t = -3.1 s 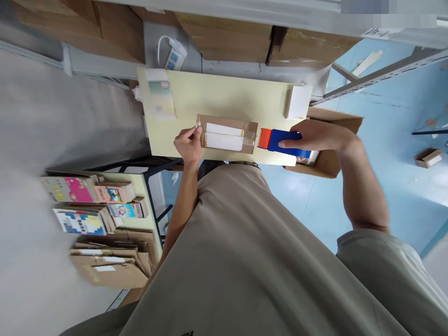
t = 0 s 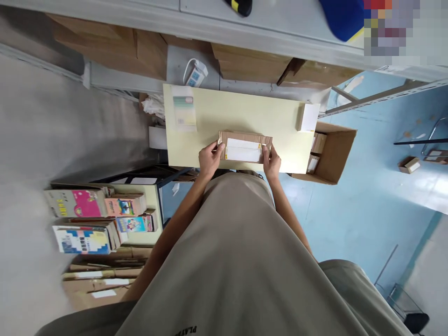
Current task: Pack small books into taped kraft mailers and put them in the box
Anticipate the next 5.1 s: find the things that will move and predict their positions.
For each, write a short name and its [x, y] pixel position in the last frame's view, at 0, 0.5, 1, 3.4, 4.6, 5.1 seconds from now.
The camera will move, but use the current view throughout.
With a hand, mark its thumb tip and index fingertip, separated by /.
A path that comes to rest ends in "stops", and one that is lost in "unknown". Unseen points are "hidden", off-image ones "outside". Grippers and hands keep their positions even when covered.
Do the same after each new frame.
small kraft mailer box: [245, 147] [243, 124] [237, 132] stops
small pale green and white book: [184, 109] [184, 109] [184, 109] [167, 105] [239, 129] [237, 137]
left hand: [223, 143]/[224, 147] [218, 148]/[220, 141] [210, 122]/[216, 121] unknown
right hand: [262, 148]/[266, 144] [263, 148]/[266, 143] [272, 130]/[263, 131] [173, 113]/[185, 116] [252, 122]/[246, 121] [250, 132]/[245, 136]

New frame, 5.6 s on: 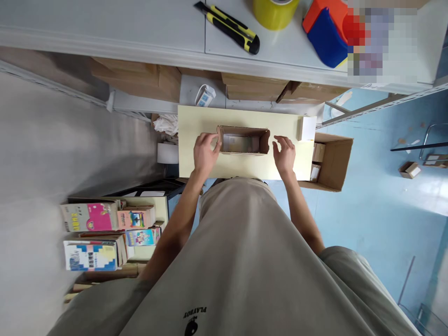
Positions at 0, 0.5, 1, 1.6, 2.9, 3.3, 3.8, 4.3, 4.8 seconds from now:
blue and orange tape dispenser: [332, 32] [332, 32] [332, 32] [332, 32] [332, 32] [332, 32] [327, 33] [303, 59] [247, 133]
left hand: [217, 143]/[220, 137] [222, 143]/[224, 134] [233, 146]/[232, 138] [232, 156]/[228, 138] [225, 142]/[226, 138] [226, 139]/[224, 139] [272, 63]/[276, 51] [277, 102]/[276, 94] [237, 152]/[237, 150]
right hand: [275, 142]/[270, 137] [260, 144]/[258, 137] [255, 141]/[264, 130] [252, 155]/[259, 144] [261, 142]/[259, 144] [260, 141]/[259, 145] [321, 48]/[336, 30] [292, 77]/[301, 73] [236, 146]/[242, 143]

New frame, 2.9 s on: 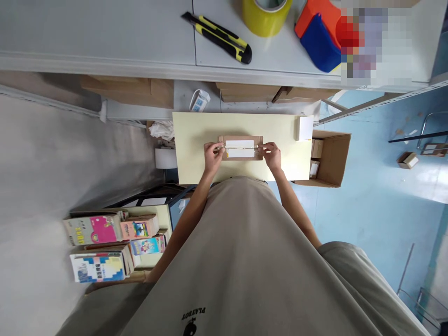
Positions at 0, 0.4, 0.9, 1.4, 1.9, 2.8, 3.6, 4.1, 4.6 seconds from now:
small kraft mailer box: [240, 147] [240, 148] [238, 146] [238, 146] [238, 146] [238, 146] [229, 146] [235, 147] [236, 149]
blue and orange tape dispenser: [325, 35] [325, 35] [318, 39] [296, 66] [246, 142] [231, 167] [233, 149] [236, 150] [237, 151]
left hand: [223, 148]/[223, 144] [224, 145]/[222, 145] [266, 76]/[270, 63] [273, 115]/[272, 106] [235, 164]/[236, 160] [214, 154]/[215, 159] [217, 146]/[216, 150] [225, 151]/[220, 142] [237, 157]/[236, 144]
right hand: [259, 146]/[257, 148] [258, 146]/[257, 149] [315, 55]/[329, 35] [287, 86]/[296, 80] [234, 158]/[241, 152] [212, 175]/[235, 175] [216, 155]/[233, 155] [219, 155]/[237, 154] [220, 156]/[238, 154]

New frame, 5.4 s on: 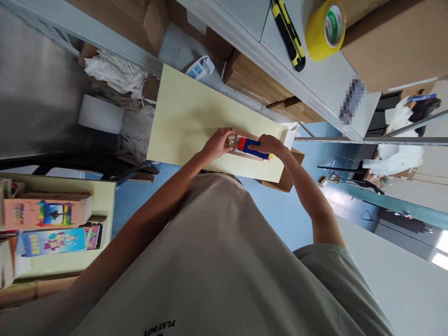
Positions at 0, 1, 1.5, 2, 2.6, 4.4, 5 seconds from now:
small kraft mailer box: [239, 144] [240, 143] [240, 143] [239, 143] [236, 142] [243, 145] [242, 134]
blue and orange tape dispenser: [253, 147] [263, 150] [294, 155] [280, 154] [280, 157] [341, 79] [341, 79]
right hand: [250, 147]/[260, 148] [258, 151]/[259, 147] [287, 155]/[292, 158] [275, 155]/[279, 153] [276, 158]/[278, 160] [260, 148]/[252, 149] [249, 155]/[251, 150]

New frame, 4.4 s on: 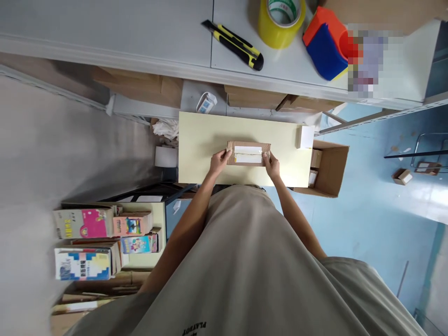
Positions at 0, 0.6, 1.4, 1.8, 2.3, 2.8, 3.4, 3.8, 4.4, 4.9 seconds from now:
small kraft mailer box: [249, 154] [247, 142] stops
white shipping label: [307, 136] [307, 136] [307, 136] [307, 136] [307, 136] [307, 136] [307, 136] [308, 133] [308, 123] [308, 122]
left hand: [231, 151]/[229, 158] [225, 160]/[228, 154] [221, 161]/[225, 158] [223, 156]/[225, 151] [251, 157]/[246, 154] [272, 153]/[267, 150] [281, 151]/[276, 147] [296, 144]/[296, 138] [304, 145]/[299, 130] [305, 144]/[299, 129]
right hand: [264, 153]/[261, 155] [259, 162]/[263, 156] [278, 209]/[280, 208] [298, 174]/[299, 168] [294, 148]/[297, 138] [301, 146]/[297, 143] [303, 144]/[298, 145] [311, 126]/[307, 124] [313, 112]/[310, 112] [313, 109]/[308, 111]

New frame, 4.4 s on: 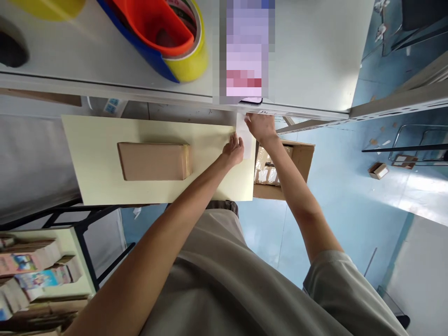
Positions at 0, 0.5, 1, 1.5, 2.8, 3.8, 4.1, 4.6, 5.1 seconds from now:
white shipping label: [244, 131] [244, 130] [254, 121] [247, 152] [67, 210] outside outside outside outside
left hand: [244, 158]/[240, 137] [245, 156]/[241, 136] [255, 161]/[244, 136] [240, 160]/[239, 150] [31, 237]/[56, 228] outside outside outside outside
right hand: [245, 117]/[247, 117] [245, 114]/[244, 115] [263, 113]/[264, 117] [259, 149]/[263, 162] [50, 213]/[103, 207] outside outside/[8, 253] [11, 237]/[32, 228] outside

